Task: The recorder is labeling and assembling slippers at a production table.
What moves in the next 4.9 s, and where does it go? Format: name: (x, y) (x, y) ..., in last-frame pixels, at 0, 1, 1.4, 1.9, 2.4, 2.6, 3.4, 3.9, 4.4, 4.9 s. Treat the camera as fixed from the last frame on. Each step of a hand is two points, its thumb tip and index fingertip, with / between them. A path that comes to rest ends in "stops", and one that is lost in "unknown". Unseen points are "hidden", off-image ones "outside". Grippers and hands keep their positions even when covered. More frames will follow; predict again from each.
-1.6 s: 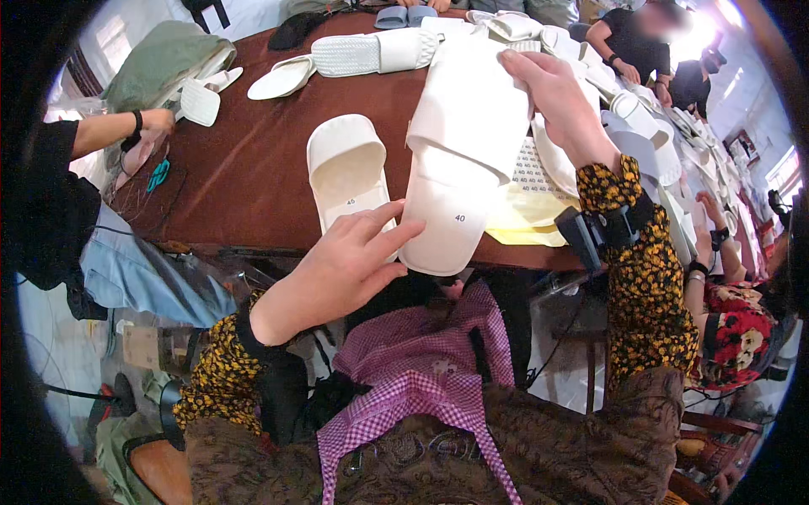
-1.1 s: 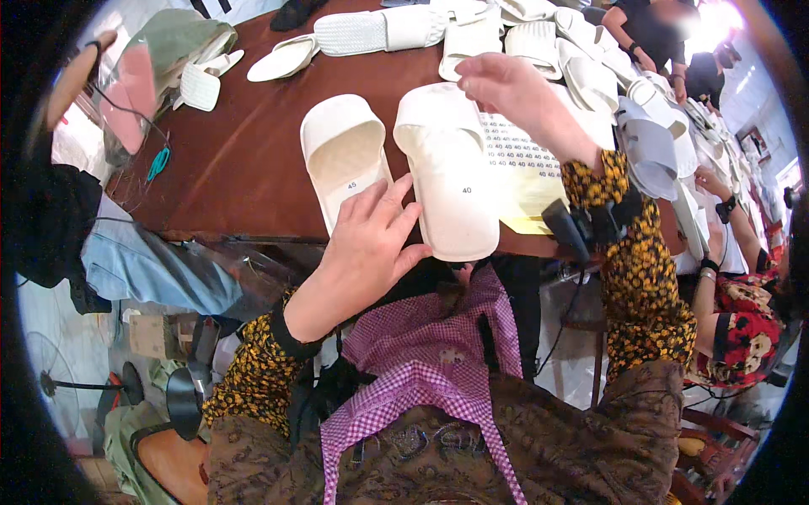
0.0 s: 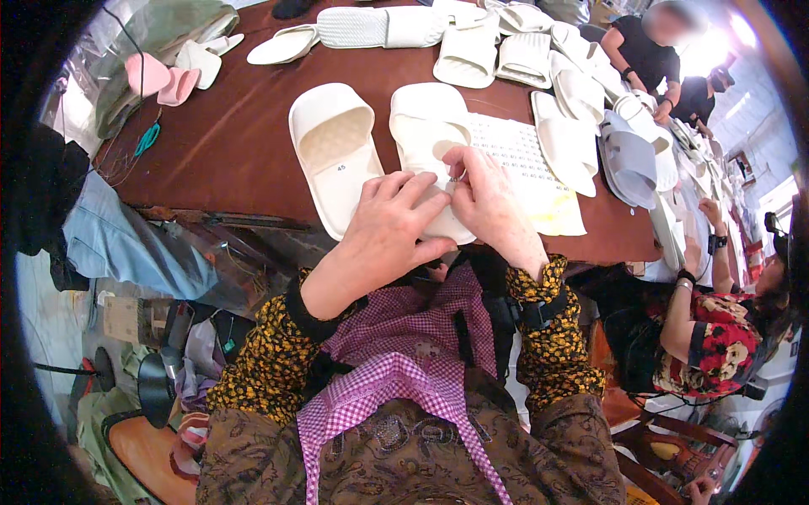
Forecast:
small round size 40 sticker: hidden hidden hidden hidden hidden hidden hidden (455, 182) (469, 182) (485, 183)
right hand: (463, 183)/(454, 160) (465, 183)/(456, 160) (463, 186)/(456, 162) (465, 184)/(457, 163) (464, 187)/(458, 163) (463, 187)/(458, 165) (463, 175)/(459, 160) (467, 176)/(464, 161) (462, 187)/(452, 169) (490, 179)/(485, 163)

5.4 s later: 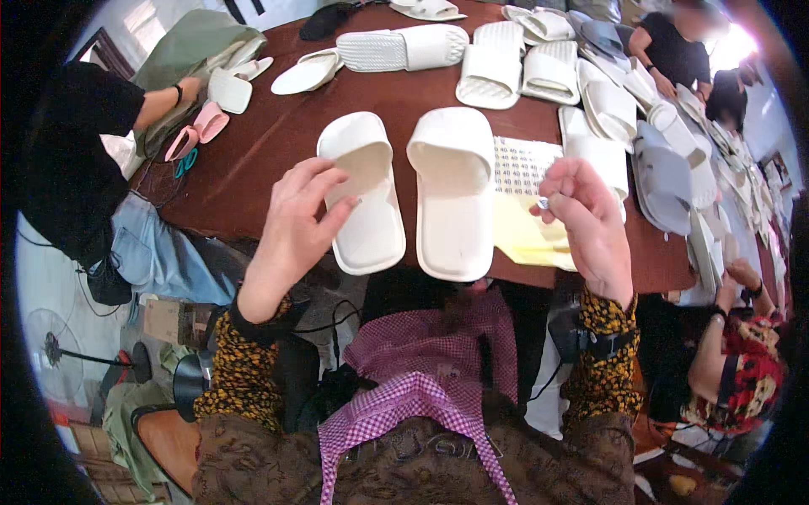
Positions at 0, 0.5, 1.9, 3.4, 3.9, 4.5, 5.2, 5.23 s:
white slide slipper: (453, 192) (453, 192) (511, 143) (528, 128) (490, 137) (450, 169) stops
white slide slipper: (364, 192) (364, 192) (395, 175) (379, 161) (371, 156) (369, 175) stops
small round size 40 sticker: (544, 203) (596, 143) hidden hidden hidden hidden hidden hidden
left hand: (346, 206)/(340, 178) (317, 189)/(311, 165) (360, 150)/(356, 122) (349, 162)/(324, 136) (361, 176)/(345, 157) (320, 185)/(314, 173) (314, 164)/(329, 164) (315, 164)/(332, 163)
right hand: (551, 198)/(545, 175) (602, 137)/(595, 118) (542, 64)/(532, 62) (598, 104)/(592, 95) (547, 112)/(543, 101) (492, 144)/(487, 136) (477, 139)/(472, 132) (480, 138)/(475, 131)

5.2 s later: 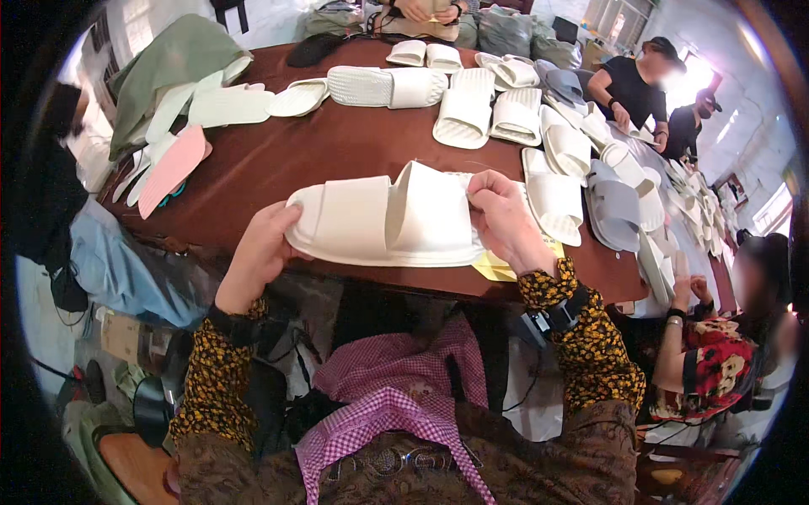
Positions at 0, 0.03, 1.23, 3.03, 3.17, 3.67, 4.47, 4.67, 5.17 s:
white slide slipper: (430, 220) (434, 221) (607, 152) (606, 159) stops
white slide slipper: (350, 223) (353, 223) (556, 148) (559, 159) stops
white slide slipper, size 38: (417, 87) (417, 87) (417, 87) (416, 88) (420, 78) (398, 161) (364, 231) (365, 227) (364, 237)
white slide slipper, size 40: (362, 86) (362, 86) (362, 86) (355, 90) (356, 81) (404, 197) (405, 299) (402, 306) (446, 337)
left hand: (301, 205)/(314, 202) (304, 205)/(318, 202) (534, 168)/(538, 159) (400, 89)/(395, 94) (391, 77)/(388, 83) (347, 184)/(370, 180) (350, 299)/(366, 291) (339, 284)/(366, 279) (347, 277)/(364, 265)
right hand: (471, 193)/(467, 186) (474, 193)/(470, 186) (595, 232)/(596, 231) (593, 245)/(593, 248) (595, 244)/(596, 245) (620, 241)/(615, 234) (451, 340)/(450, 313) (454, 343)/(446, 329) (509, 355)/(515, 345)

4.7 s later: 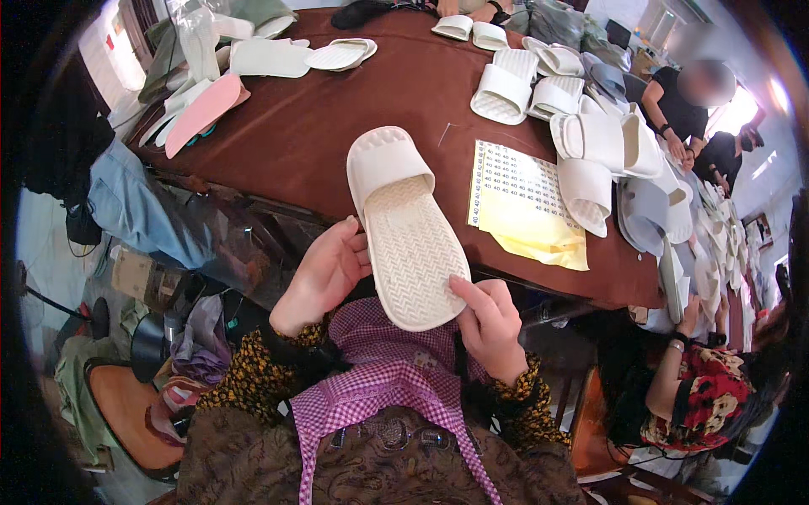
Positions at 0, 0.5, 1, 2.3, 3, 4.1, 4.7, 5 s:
white slide slipper, size 38: (388, 164) (384, 176) (371, 182) (372, 169) (370, 175) stops
white slide slipper, size 40: (415, 256) (453, 291) (538, 210) (443, 187) (434, 202) (434, 202) (434, 202) (436, 195)
white slide slipper with size label: (350, 52) (350, 52) (350, 52) (350, 52) (350, 52) (350, 52) (350, 52) (324, 39)
white slide slipper with textured sole: (329, 58) (329, 58) (329, 58) (329, 58) (329, 58) (329, 58) (329, 58) (344, 29)
left hand: (353, 221)/(381, 222) (362, 215)/(382, 208) (352, 211)/(356, 165) (350, 209)/(348, 179) (322, 196)/(327, 164) (295, 104)/(294, 88) (312, 71)/(319, 57) (300, 48)/(299, 50)
right hand: (463, 300)/(457, 279) (521, 315)/(529, 300) (603, 177)/(597, 179) (481, 119)/(482, 133) (498, 115)/(485, 125) (702, 24)/(689, 15) (553, 97)/(547, 91) (464, 220)/(448, 207)

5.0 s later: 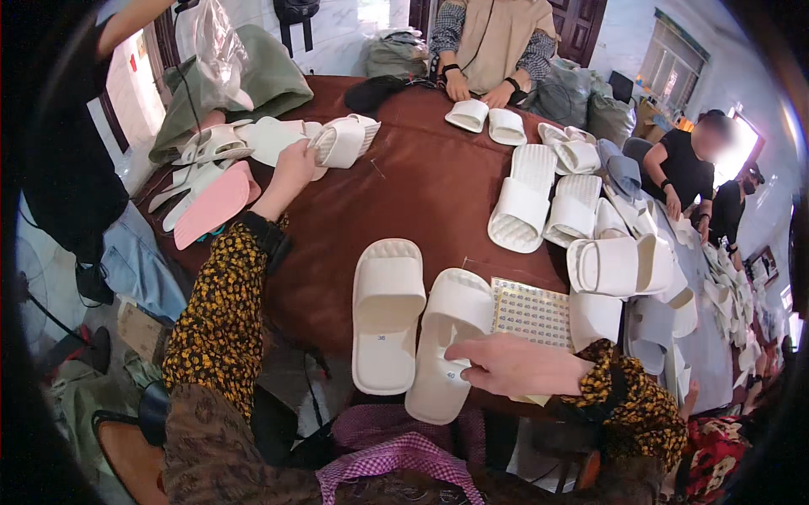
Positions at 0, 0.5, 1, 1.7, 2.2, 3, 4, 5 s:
white slide slipper, size 40: (449, 341) (468, 263) (486, 290) stops
white slide slipper with size label: (339, 141) (312, 174) (334, 237) (387, 266) (405, 319) (412, 333) (427, 378) (415, 325)
white slide slipper with textured sole: (359, 133) (373, 158) (441, 234) (589, 274) (481, 373) (481, 378) (503, 397) (503, 397)
left hand: (314, 149)/(313, 149) (275, 186)/(293, 187) (281, 251)/(308, 245) (310, 284)/(333, 282) (347, 342)/(363, 328) (349, 359)/(365, 345) (339, 415)/(353, 388) (329, 366)/(344, 352)
right hand: (473, 369)/(459, 353) (477, 250)/(465, 229) (494, 254)/(490, 252) (618, 329)/(623, 330) (484, 437)/(485, 425) (468, 435)/(469, 425) (505, 365)/(522, 356) (568, 383)/(565, 372)

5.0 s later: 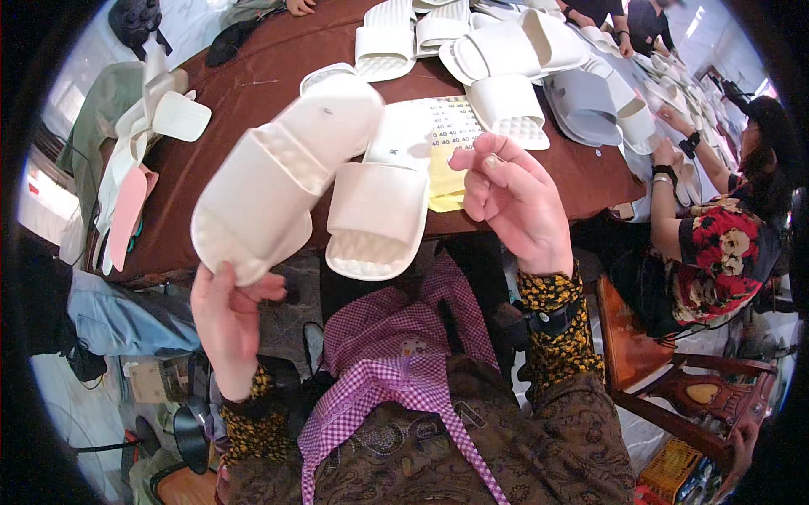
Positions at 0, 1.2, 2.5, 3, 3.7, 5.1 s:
white slide slipper with size label: (284, 177) (217, 175) stops
white slide slipper with textured sole: (383, 196) (383, 196) (383, 196) (383, 196) (360, 180) (339, 166)
small round size 40 sticker: hidden (508, 195) (484, 196) hidden hidden hidden
left hand: (223, 260)/(239, 244) (378, 234)/(375, 216) (474, 198)/(475, 197) (483, 215)/(483, 189) (468, 223)/(469, 201) (400, 250)/(402, 224)
right hand: (488, 158)/(476, 147) (529, 171)/(510, 163) (502, 191)/(496, 182) (520, 163)/(514, 163) (488, 167)/(491, 164) (448, 150)/(440, 146)

